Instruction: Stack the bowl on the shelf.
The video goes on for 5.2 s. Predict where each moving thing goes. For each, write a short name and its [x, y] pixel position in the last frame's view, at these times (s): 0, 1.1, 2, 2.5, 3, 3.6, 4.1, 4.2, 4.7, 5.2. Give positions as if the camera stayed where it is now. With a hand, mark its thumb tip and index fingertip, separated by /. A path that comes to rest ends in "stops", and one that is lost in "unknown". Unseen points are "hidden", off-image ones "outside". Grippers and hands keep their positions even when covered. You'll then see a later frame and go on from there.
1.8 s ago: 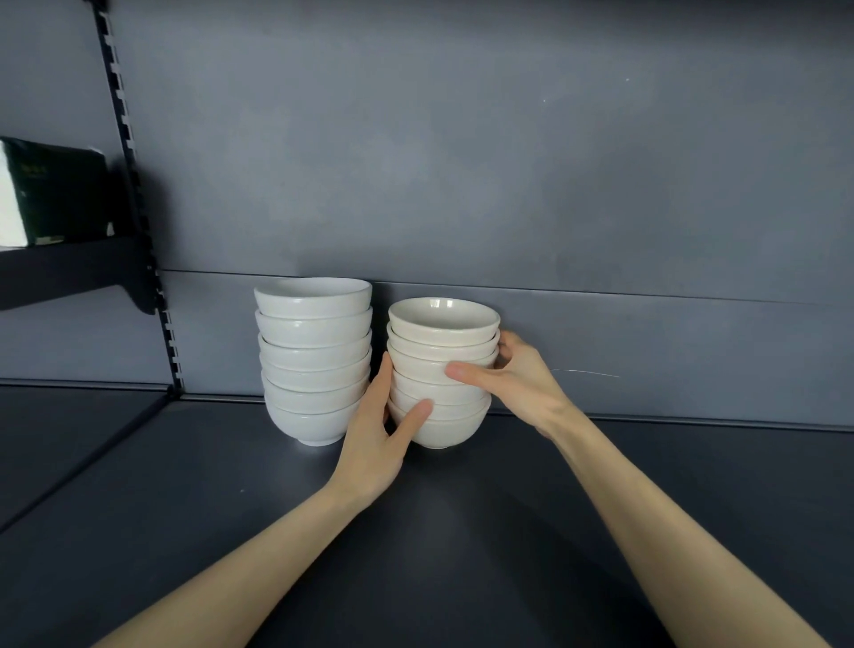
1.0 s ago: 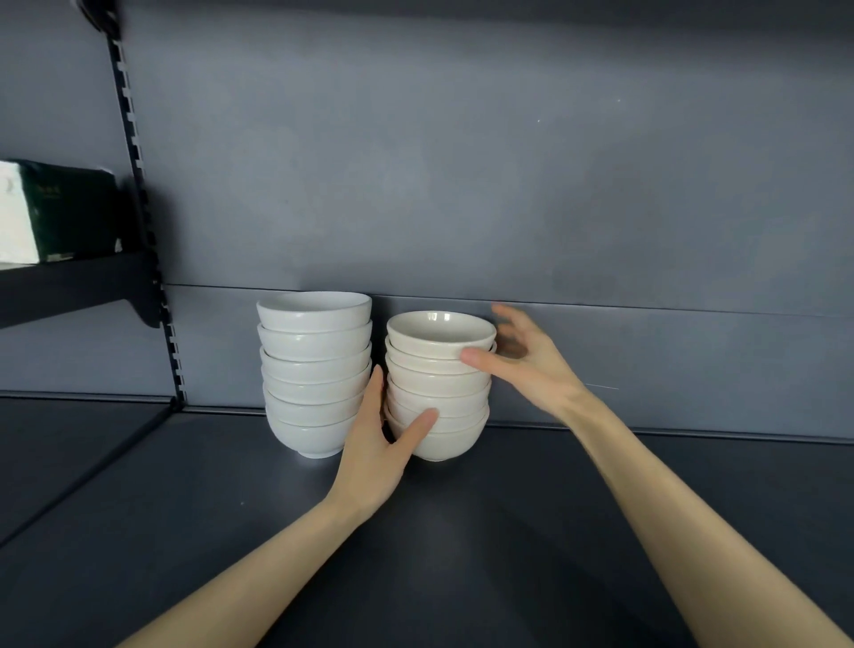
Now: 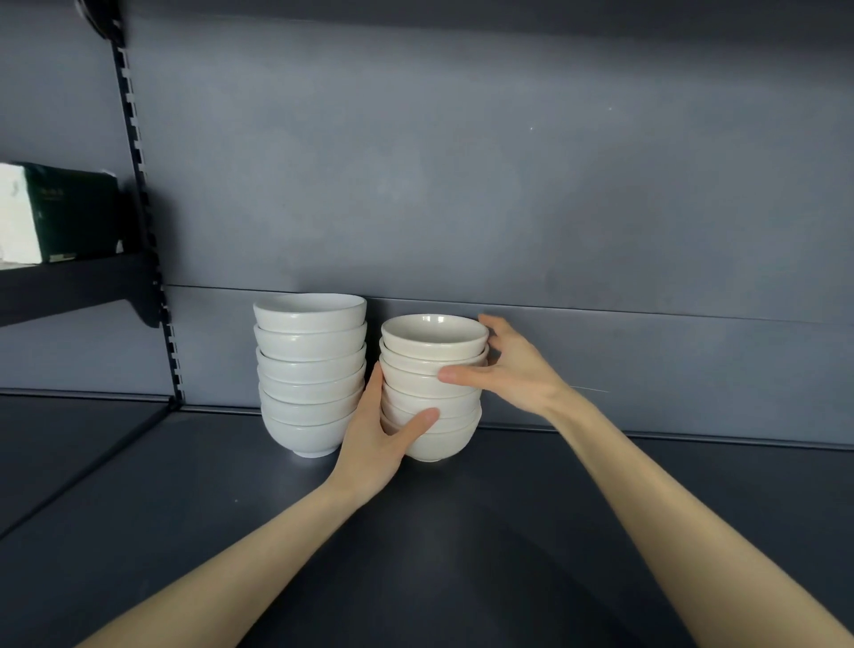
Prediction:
stack of cream bowls: [432, 386] [431, 385] [418, 371] [418, 371] hidden hidden hidden hidden hidden hidden
left hand: [438, 406]/[398, 345] [419, 408]/[398, 399] [784, 380]/[760, 268] outside outside outside outside outside outside outside
right hand: [437, 373]/[469, 312] [455, 375]/[476, 324] outside outside outside outside outside outside outside outside

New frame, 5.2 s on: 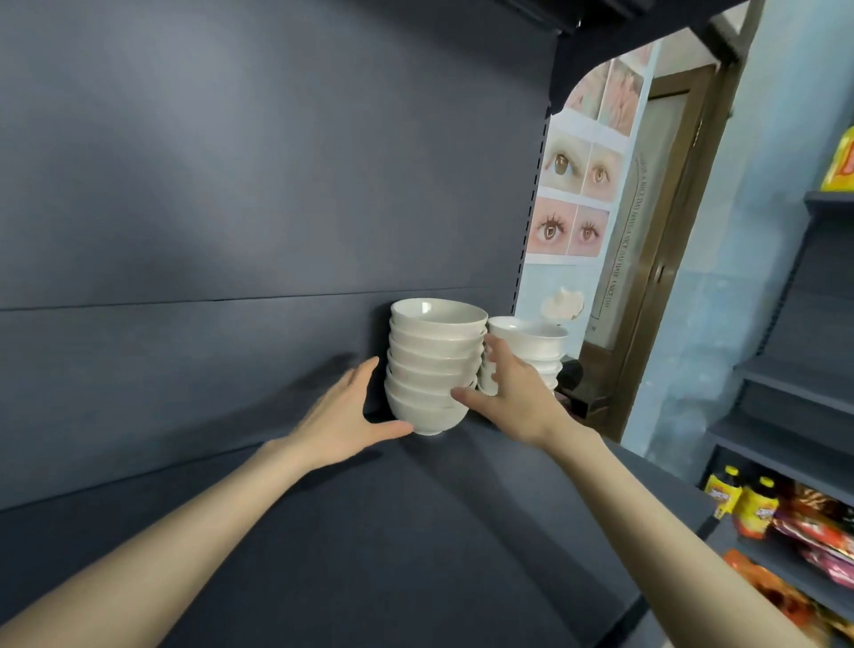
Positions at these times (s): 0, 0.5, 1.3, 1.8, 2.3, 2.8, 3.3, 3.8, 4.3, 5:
stack of cream bowls: [434, 365] [433, 365] [384, 396] [364, 401] [363, 400] [363, 401] [276, 391] hidden hidden hidden
left hand: [417, 427]/[379, 349] [430, 425]/[402, 377] [391, 475]/[346, 411] [339, 482]/[315, 423] [387, 488]/[327, 399] [377, 487]/[342, 414] [313, 517]/[249, 423] unknown
right hand: [455, 388]/[476, 336] [452, 373]/[476, 324] [410, 393]/[420, 345] [400, 406]/[397, 354] [387, 403]/[386, 364] [387, 405]/[387, 367] [329, 386]/[322, 335] unknown

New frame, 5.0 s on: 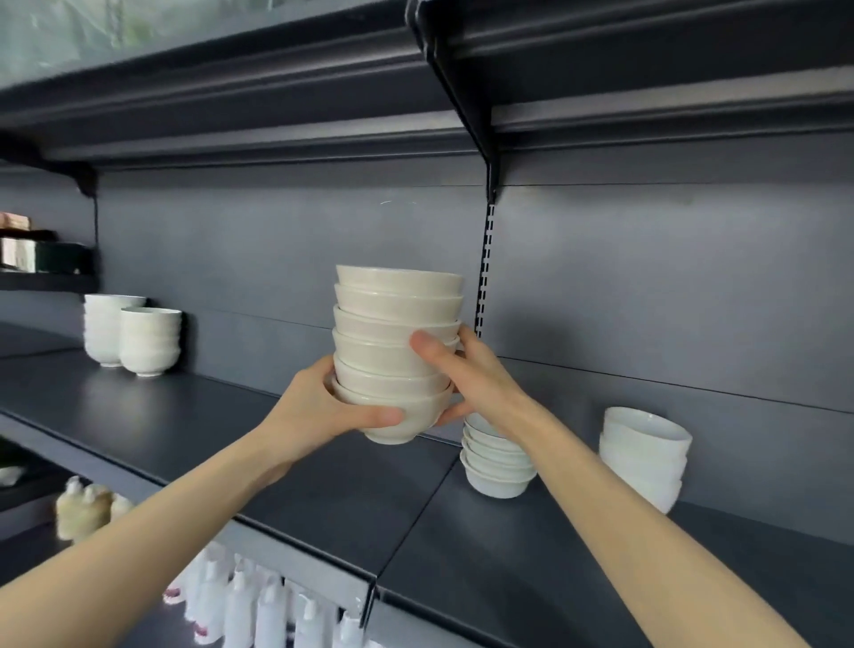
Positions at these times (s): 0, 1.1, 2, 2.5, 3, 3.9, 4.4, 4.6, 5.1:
stack of cream bowls: [396, 353] [227, 341] [172, 340] [175, 345] [175, 342] [180, 342] [176, 340] stops
left hand: [401, 417]/[384, 362] [213, 374]/[225, 346] [152, 366]/[171, 344] [154, 370]/[181, 350] [157, 369]/[177, 348] [160, 368]/[178, 347] [159, 366]/[171, 344] stops
right hand: [412, 337]/[426, 329] [227, 329]/[259, 329] [166, 332]/[200, 335] [166, 337]/[201, 337] [156, 339]/[200, 334] [166, 344]/[203, 336] [164, 340]/[203, 332] [159, 333]/[202, 315] [168, 333]/[199, 310]

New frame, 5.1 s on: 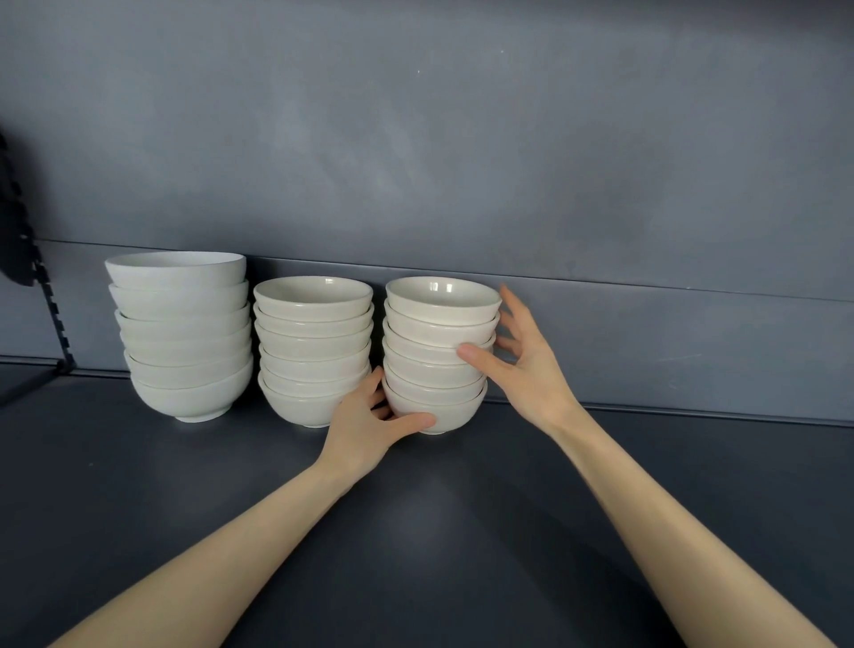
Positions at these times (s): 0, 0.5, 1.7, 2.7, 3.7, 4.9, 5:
left hand: [432, 417]/[408, 362] [421, 420]/[398, 381] outside outside outside outside outside
right hand: [462, 347]/[495, 285] [475, 351]/[516, 283] outside outside outside outside outside

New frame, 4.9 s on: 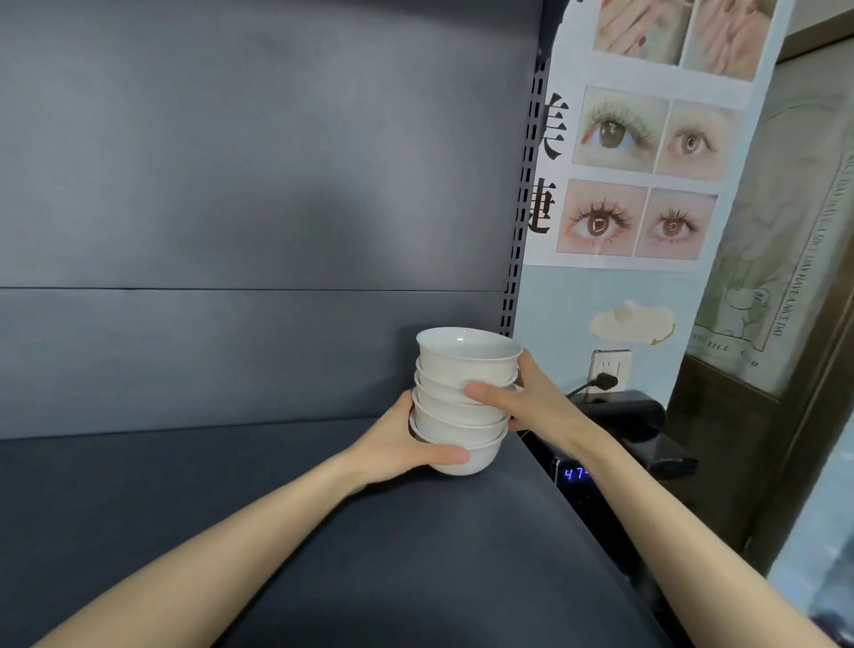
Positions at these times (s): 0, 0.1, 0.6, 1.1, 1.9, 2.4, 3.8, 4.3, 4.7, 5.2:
stack of small white flared bowls: [464, 399] [465, 399] [447, 397] [345, 418] hidden hidden hidden hidden outside outside
left hand: [461, 457]/[446, 395] [459, 459]/[449, 397] [441, 461]/[431, 400] [344, 506]/[328, 424] unknown
right hand: [464, 387]/[482, 341] [464, 388]/[477, 344] [448, 384]/[460, 347] [349, 402]/[360, 346] unknown

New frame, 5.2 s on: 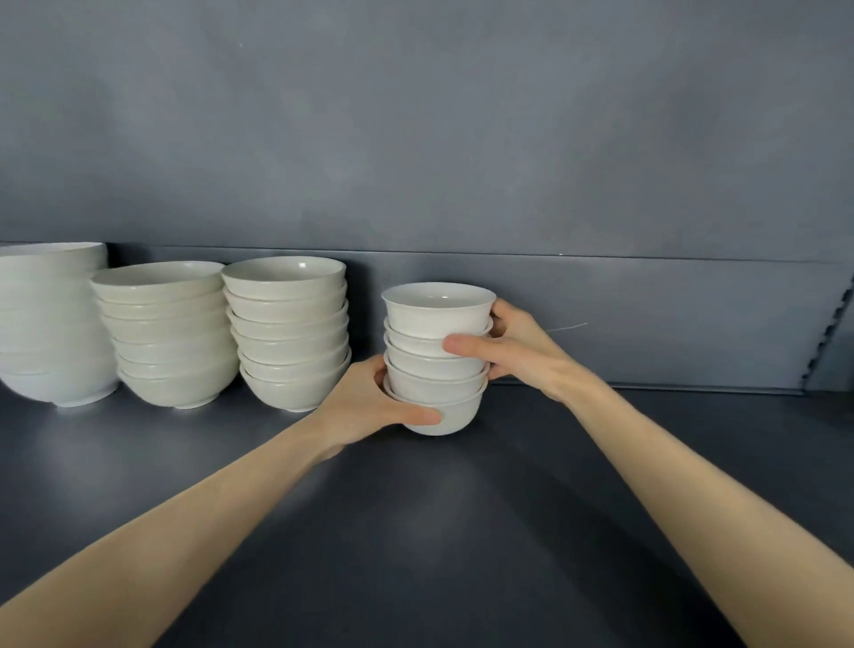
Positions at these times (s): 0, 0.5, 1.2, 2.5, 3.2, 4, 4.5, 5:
stack of small white flared bowls: [436, 357] [417, 350] [408, 341] stops
left hand: [435, 419]/[429, 365] [418, 412]/[402, 355] [392, 392]/[383, 353] [392, 389]/[386, 354] [394, 392]/[385, 349] [387, 358]/[357, 312] stops
right hand: [444, 342]/[451, 304] [421, 342]/[436, 304] [423, 338]/[434, 296] [423, 376]/[445, 294] [411, 332]/[435, 286] [420, 338]/[428, 306] stops

